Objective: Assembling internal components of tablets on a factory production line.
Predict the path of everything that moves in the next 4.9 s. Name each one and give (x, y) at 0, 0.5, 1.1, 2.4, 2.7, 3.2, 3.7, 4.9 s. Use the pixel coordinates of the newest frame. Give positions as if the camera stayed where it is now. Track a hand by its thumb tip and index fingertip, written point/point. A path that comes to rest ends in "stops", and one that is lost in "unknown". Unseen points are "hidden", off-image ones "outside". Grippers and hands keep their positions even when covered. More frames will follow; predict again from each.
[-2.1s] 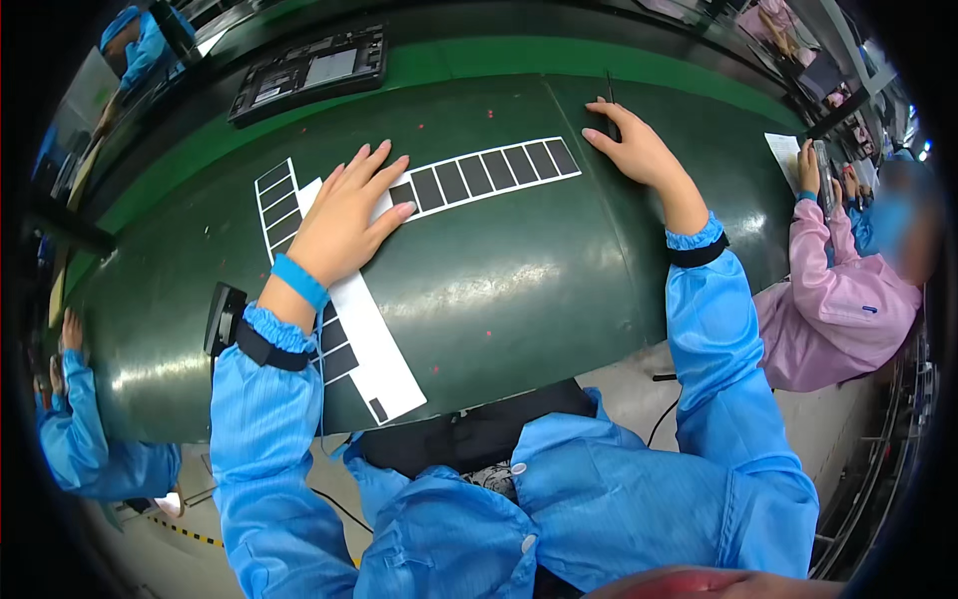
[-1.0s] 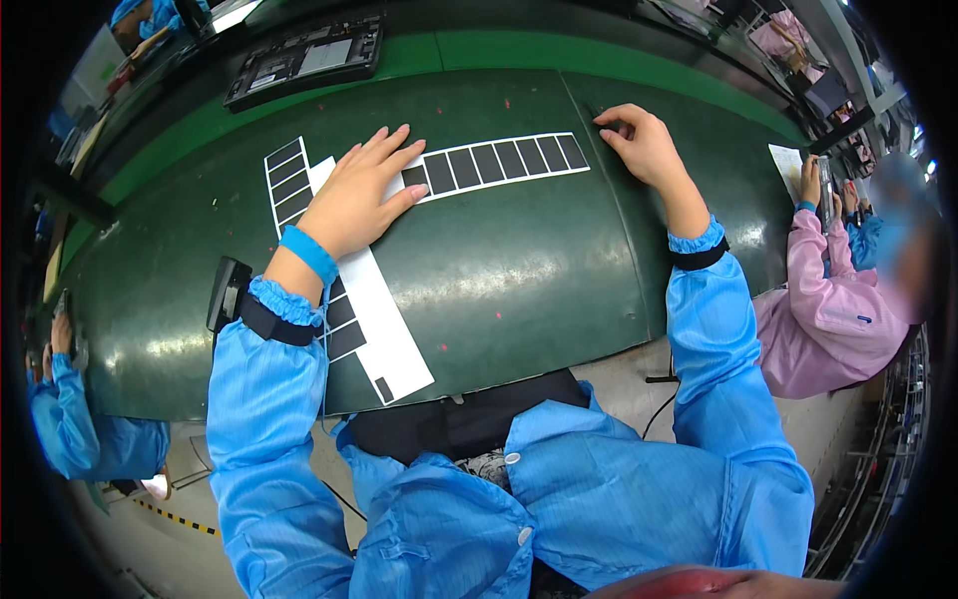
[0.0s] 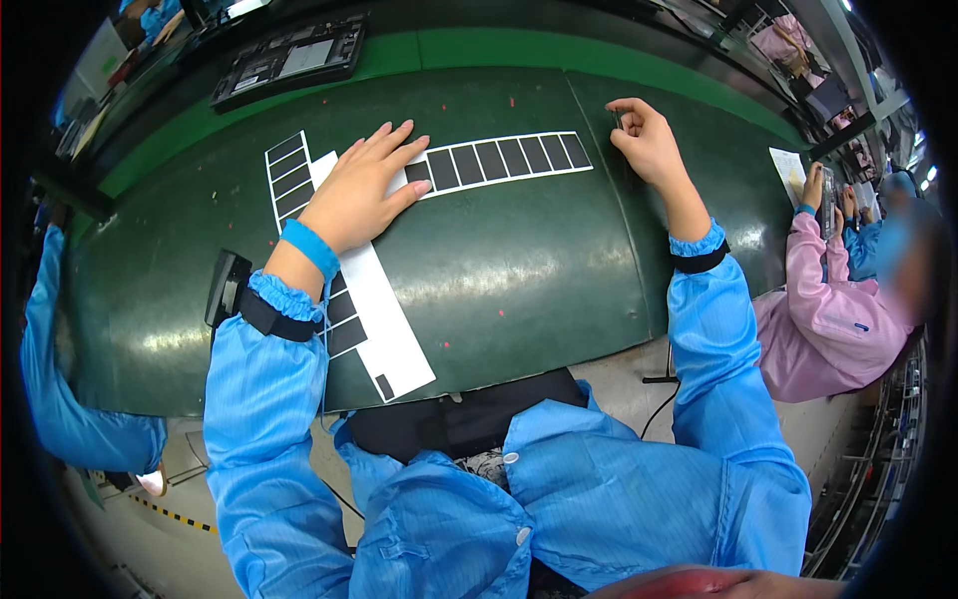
black tweezers: (623, 135) (622, 153) (617, 141) (615, 134) (597, 146) (590, 147) (607, 142) (605, 157)
right hand: (618, 135)/(612, 111) (615, 132)/(608, 113) (607, 124)/(602, 107) (601, 131)/(601, 126) (608, 125)/(602, 119) (594, 136)/(598, 132) (605, 130)/(616, 135) (600, 124)/(612, 142)

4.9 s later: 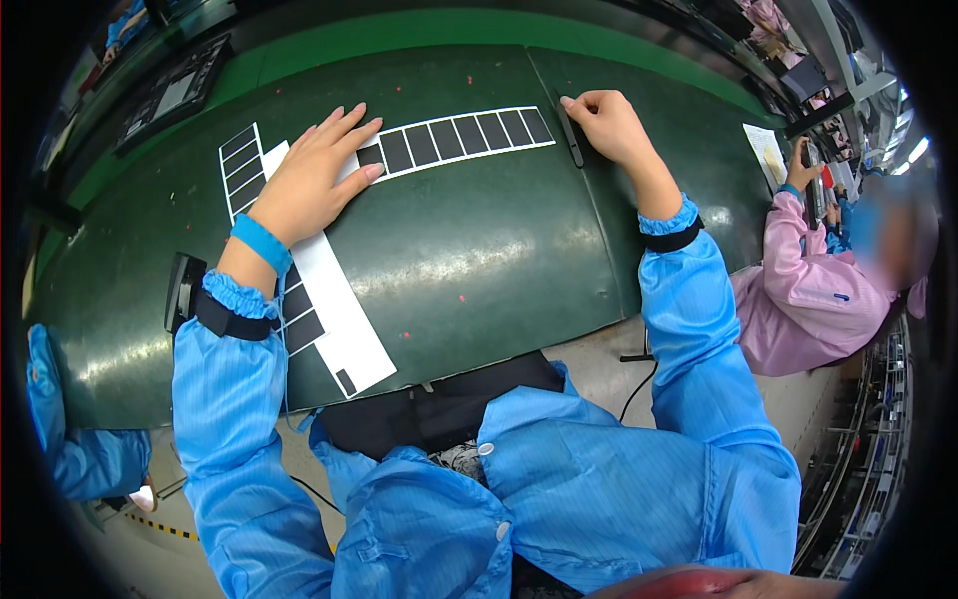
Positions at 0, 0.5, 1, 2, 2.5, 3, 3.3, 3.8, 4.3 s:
black tweezers: (569, 132) (564, 129) (567, 128) (569, 128) (574, 110) (578, 87) (580, 80) (594, 83) (588, 79)
right hand: (562, 99)/(576, 116) (553, 109)/(578, 126) (554, 109)/(578, 121) (556, 107)/(575, 116) (561, 97)/(576, 108) (581, 79)/(578, 91) (579, 79)/(576, 94) (579, 86)/(592, 83) (576, 89)/(590, 88)

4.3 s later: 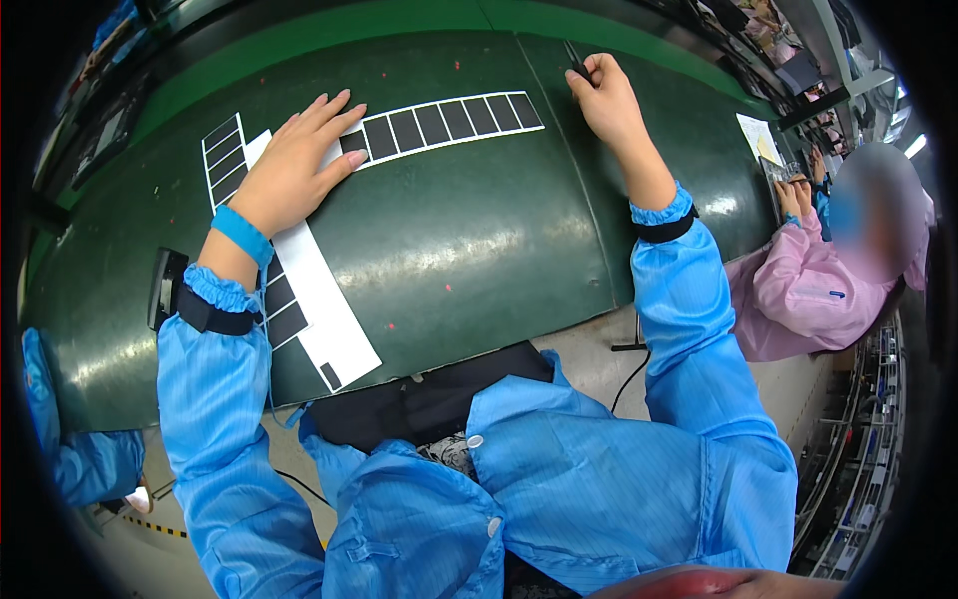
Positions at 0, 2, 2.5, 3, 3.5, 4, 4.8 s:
black tweezers: (579, 66) (596, 74) hidden hidden hidden hidden (696, 168)
open tablet with exposed battery: hidden (666, 31) (666, 31) (667, 27) (660, 20) (668, 46) (573, 201)
right hand: (567, 76)/(581, 75) (584, 75)/(586, 68) (611, 54)/(598, 43) (630, 55)/(660, 42) (637, 37)/(656, 33) (679, 98)/(688, 82) (674, 160)/(683, 141)

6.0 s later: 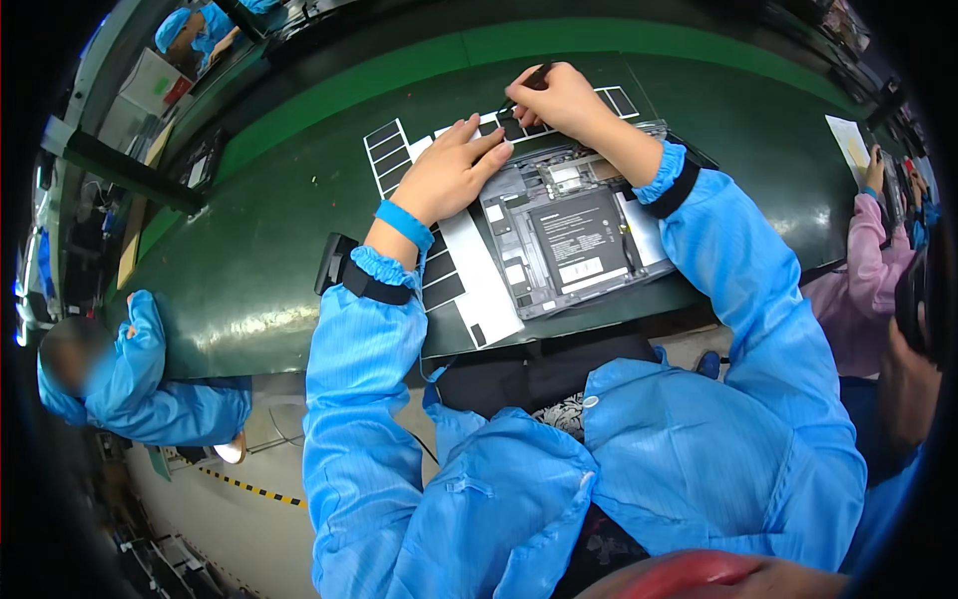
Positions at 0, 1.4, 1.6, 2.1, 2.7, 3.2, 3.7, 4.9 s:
black tweezers: (525, 85) (523, 94) (530, 87) (640, 107) (645, 124) (642, 125) (643, 130) (657, 114)
small black sticker: hidden (487, 128) (493, 122) (595, 133) (593, 150) (593, 148) (594, 150) hidden
left hand: (504, 151)/(496, 131) (501, 151)/(496, 132) (504, 147)/(500, 132) (485, 135)/(485, 130) (556, 138)/(538, 153) (581, 151)/(565, 164) (583, 148)/(561, 163) (595, 159)/(553, 176)
right hand: (509, 89)/(512, 97) (510, 95)/(510, 97) (514, 83)/(512, 85) (634, 101)/(626, 102) (637, 125)/(628, 125) (634, 120)/(624, 125) (635, 129)/(626, 125) (645, 110)/(636, 107)

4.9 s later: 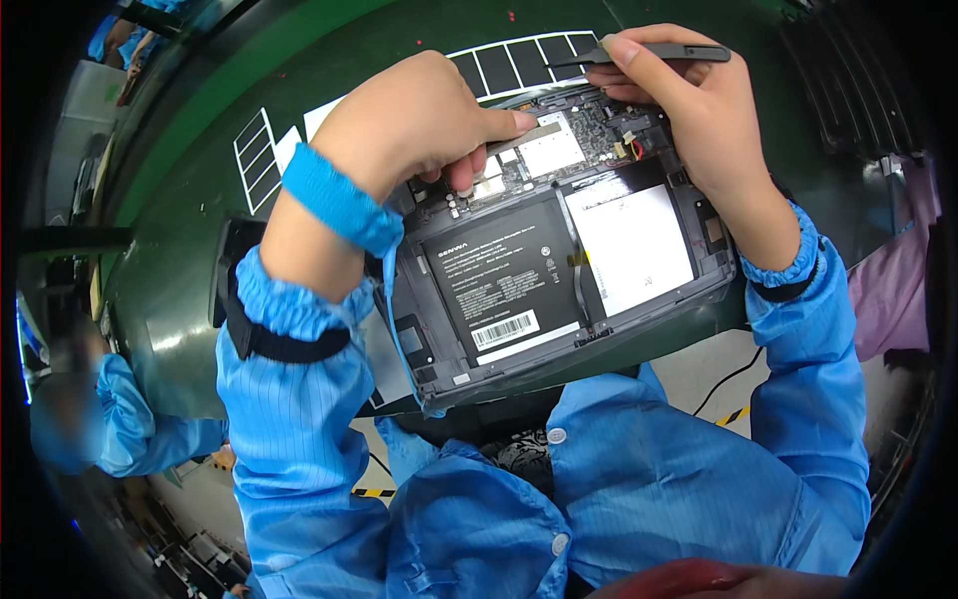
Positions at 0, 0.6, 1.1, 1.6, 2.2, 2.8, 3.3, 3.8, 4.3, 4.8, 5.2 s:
black tweezers: (641, 54) (626, 54) (473, 297) (409, 319) (426, 339) (534, 95) (532, 125) (534, 123) (539, 107) (537, 113) (528, 97)
narrow black sticker: (376, 397) (376, 397) (376, 397) (380, 368) (359, 389) (442, 161) (442, 176) (441, 178) (452, 164) (446, 161) (456, 161)
left hand: (538, 130)/(471, 163) (349, 372)/(329, 330) (390, 365)/(367, 338) (396, 358)/(372, 331) (394, 364)/(370, 334) (492, 302)/(487, 235) (494, 313)/(523, 253) (491, 312)/(522, 254) (493, 312)/(521, 256) (493, 316)/(487, 218) (502, 305)/(487, 205)
right hand: (619, 48)/(604, 42) (604, 50)/(590, 44) (427, 331)/(438, 304) (386, 338)/(399, 311) (396, 351)/(387, 329) (512, 98)/(503, 98) (500, 130)/(491, 120) (517, 118)/(501, 113) (519, 102)/(507, 99) (517, 112)/(508, 106) (518, 87)/(504, 86)

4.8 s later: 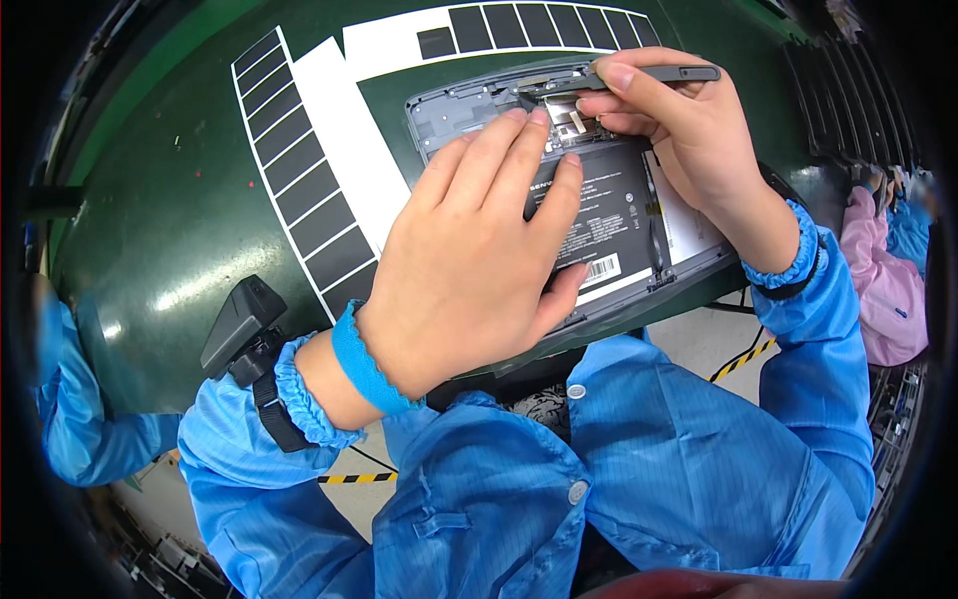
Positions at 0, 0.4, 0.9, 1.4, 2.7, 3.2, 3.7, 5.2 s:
black tweezers: (629, 78) (618, 62) (613, 68) (600, 60) (354, 34) (336, 44) outside (719, 83)
white strip of black stickers: (299, 168) (299, 168) (308, 165) (374, 237) (391, 246) stops
narrow black sticker: (528, 102) (541, 104) (557, 108) stops
black rectangular sticker: hidden hidden hidden hidden (317, 97) (311, 101) (333, 43) (652, 100)
left hand: (559, 266)/(574, 164) (567, 256)/(573, 152) (331, 148)/(284, 91) (374, 222)/(325, 147) (363, 150)/(301, 98) (361, 149)/(297, 99) (363, 144)/(313, 89) (676, 236)/(704, 186)
right hand: (616, 72)/(593, 64) (617, 50)/(589, 45) (596, 51)/(576, 53) (592, 48)/(567, 52) (327, 46)/(347, 46) (315, 59)/(326, 56) outside (721, 74)/(696, 70)

